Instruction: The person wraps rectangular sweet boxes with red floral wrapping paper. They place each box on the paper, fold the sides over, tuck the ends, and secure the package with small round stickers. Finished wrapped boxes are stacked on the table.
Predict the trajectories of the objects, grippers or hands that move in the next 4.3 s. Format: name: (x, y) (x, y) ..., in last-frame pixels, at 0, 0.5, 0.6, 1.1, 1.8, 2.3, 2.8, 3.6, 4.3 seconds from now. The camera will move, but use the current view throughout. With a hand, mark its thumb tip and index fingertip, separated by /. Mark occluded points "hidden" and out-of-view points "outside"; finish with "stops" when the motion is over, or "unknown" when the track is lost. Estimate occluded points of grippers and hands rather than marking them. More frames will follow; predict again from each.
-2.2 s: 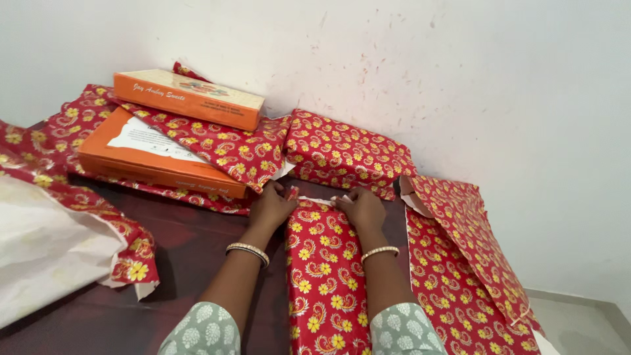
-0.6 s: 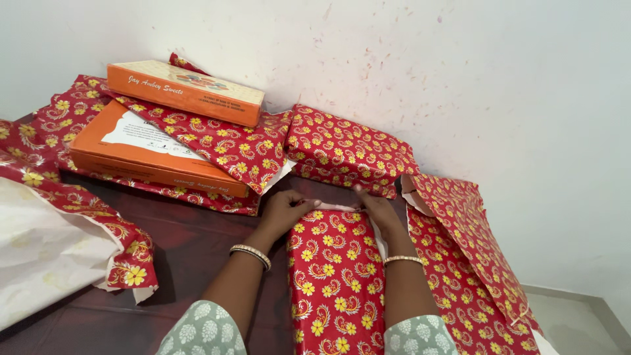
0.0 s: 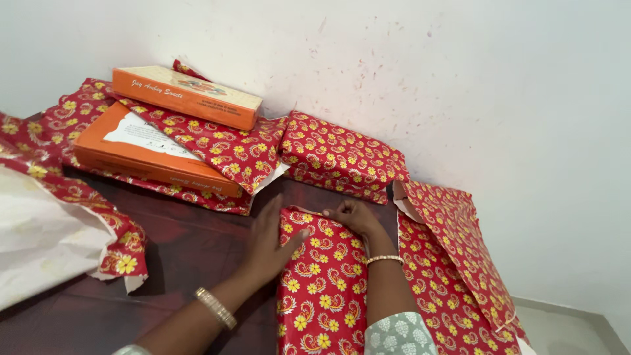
box wrapped in red floral paper: (321, 284) (335, 282) (340, 283) (346, 262) (350, 200) (368, 158) (345, 158) (343, 142) (316, 144)
left hand: (304, 235)/(277, 196) outside/(276, 299) outside/(274, 294) (270, 292)/(265, 257) (286, 211)/(279, 185) (295, 152)/(283, 141) (312, 161)/(294, 141) (315, 161)/(297, 143) (213, 205)/(199, 183)
right hand: (325, 214)/(337, 217) (364, 199)/(374, 201) (378, 210)/(391, 208) (401, 270)/(409, 238) (405, 209)/(423, 198) (433, 183)/(466, 170) (394, 197)/(397, 188) (375, 178)/(378, 174) (285, 183)/(298, 157)

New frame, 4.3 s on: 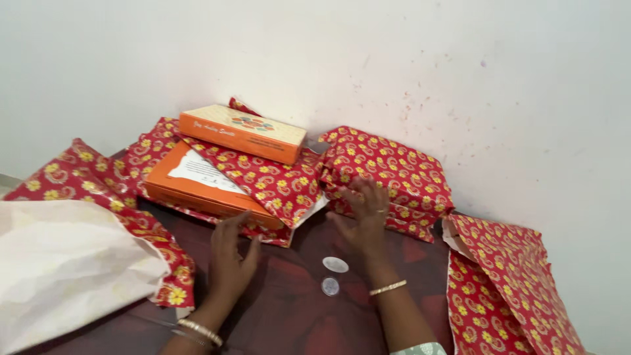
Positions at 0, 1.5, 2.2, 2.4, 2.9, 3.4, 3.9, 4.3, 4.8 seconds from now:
cream and orange sweet box: (243, 132) (201, 190) (181, 172) (178, 170) (196, 172) (248, 191) (232, 188) (226, 185) (240, 187)
red floral wrapping paper sheet: (273, 180) (273, 180) (264, 106) (404, 115) (347, 279) (349, 286) (355, 285) (403, 319) outside
left hand: (259, 235)/(247, 213) (185, 224)/(202, 211) (152, 221)/(181, 200) (153, 220)/(181, 199) (167, 217)/(192, 198) (210, 219)/(233, 205) (196, 218)/(220, 202) (189, 216)/(215, 198) (204, 214)/(228, 200)
right hand: (331, 213)/(345, 187) (262, 244)/(272, 208) (344, 152)/(344, 158) (428, 198)/(418, 189) (326, 321)/(312, 320) (400, 265)/(413, 255) (438, 275)/(442, 268) outside outside

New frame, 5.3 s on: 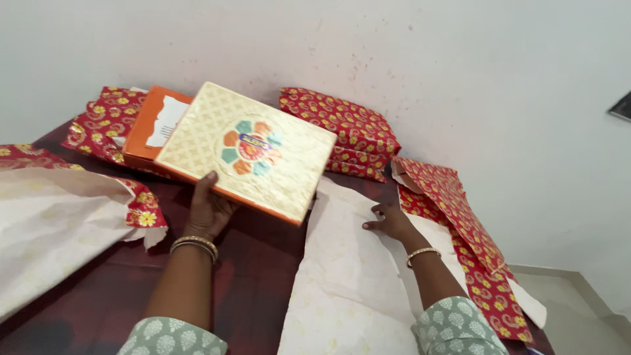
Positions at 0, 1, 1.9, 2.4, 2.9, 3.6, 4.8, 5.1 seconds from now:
cream and orange sweet box: (247, 151) (316, 186) (333, 229) (331, 234) (322, 227) stops
red floral wrapping paper sheet: (358, 271) (321, 218) (321, 218) (321, 218) (321, 218) (321, 223) (311, 199) (310, 193)
left hand: (212, 172)/(228, 162) (275, 200)/(286, 190) (263, 244)/(263, 226) (260, 250)/(258, 232) (272, 331)/(280, 281) outside/(281, 339) (306, 276)/(322, 255) (346, 311)/(351, 273)
right hand: (366, 228)/(375, 210) (395, 173)/(365, 172) (381, 221)/(381, 216) (374, 229)/(381, 219) (349, 341)/(340, 312) outside/(332, 348) (366, 257)/(366, 259) (370, 258)/(376, 251)

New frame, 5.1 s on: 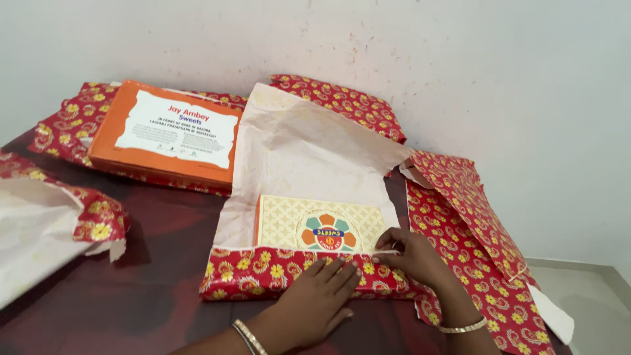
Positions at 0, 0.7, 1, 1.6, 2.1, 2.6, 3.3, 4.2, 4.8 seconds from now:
red floral wrapping paper sheet: (311, 193) (304, 192) (306, 207) (327, 233) (328, 238) (322, 238) (321, 238) (324, 224) (334, 211)
left hand: (351, 315)/(356, 276) (332, 299)/(349, 275) (343, 289)/(356, 268) (338, 285)/(348, 263) (344, 254)/(348, 218) (310, 255)/(296, 216) (311, 275)/(285, 215) (302, 285)/(315, 239) (304, 255)/(312, 216)
right hand: (375, 259)/(381, 251) (354, 143)/(355, 138) (377, 219)/(376, 210) (372, 290)/(353, 265) (364, 302)/(362, 291) (339, 268)/(333, 222) (348, 226)/(364, 196) (353, 266)/(336, 222) (366, 239)/(352, 211)

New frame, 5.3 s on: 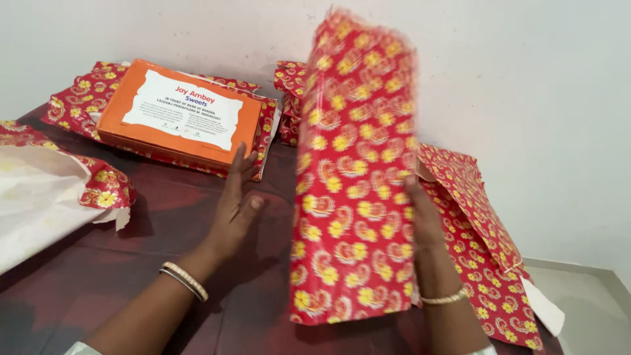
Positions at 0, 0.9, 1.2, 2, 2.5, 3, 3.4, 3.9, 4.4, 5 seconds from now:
red floral wrapping paper sheet: (357, 175) (313, 217) (311, 214) (311, 209) stops
left hand: (260, 198)/(239, 144) (334, 314)/(346, 271) (334, 317)/(344, 272) (341, 320)/(336, 284) (341, 321)/(339, 283) (337, 326)/(340, 284) (253, 284)/(275, 273) (268, 282)/(280, 276) (280, 291)/(286, 280) (285, 293)/(288, 283)
right hand: (408, 183)/(388, 177) (343, 215)/(340, 224) (368, 244)/(355, 228) (354, 267)/(361, 227) (351, 265)/(361, 219) (343, 266)/(355, 215) (337, 269)/(353, 219) (335, 268)/(349, 217) (335, 269)/(349, 230) (347, 315)/(350, 277)

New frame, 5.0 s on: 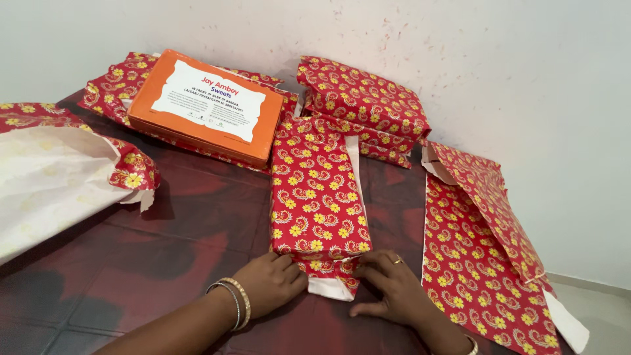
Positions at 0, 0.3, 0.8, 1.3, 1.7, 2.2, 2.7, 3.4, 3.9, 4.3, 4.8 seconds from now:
red floral wrapping paper sheet: (318, 201) (320, 202) (320, 206) (322, 205) (321, 206) (320, 205) (323, 203) (330, 209) (337, 213) (336, 226) (328, 236)
left hand: (291, 287)/(294, 278) (306, 278)/(300, 271) (300, 297)/(303, 282) (313, 280)/(332, 267) (335, 305)/(353, 272) (314, 256)/(312, 244) (324, 281)/(351, 277) (337, 273)/(358, 268) (353, 283)/(364, 275) (351, 295)/(358, 291) (305, 166)/(294, 142)
right hand: (351, 313)/(357, 275) (359, 286)/(355, 271) (364, 280)/(364, 271) (361, 267)/(371, 256) (362, 270)/(365, 248) (361, 269)/(365, 246) (365, 267)/(366, 244) (349, 167)/(362, 166) (349, 165)/(383, 162) (353, 174)/(363, 171) (348, 167)/(361, 171)

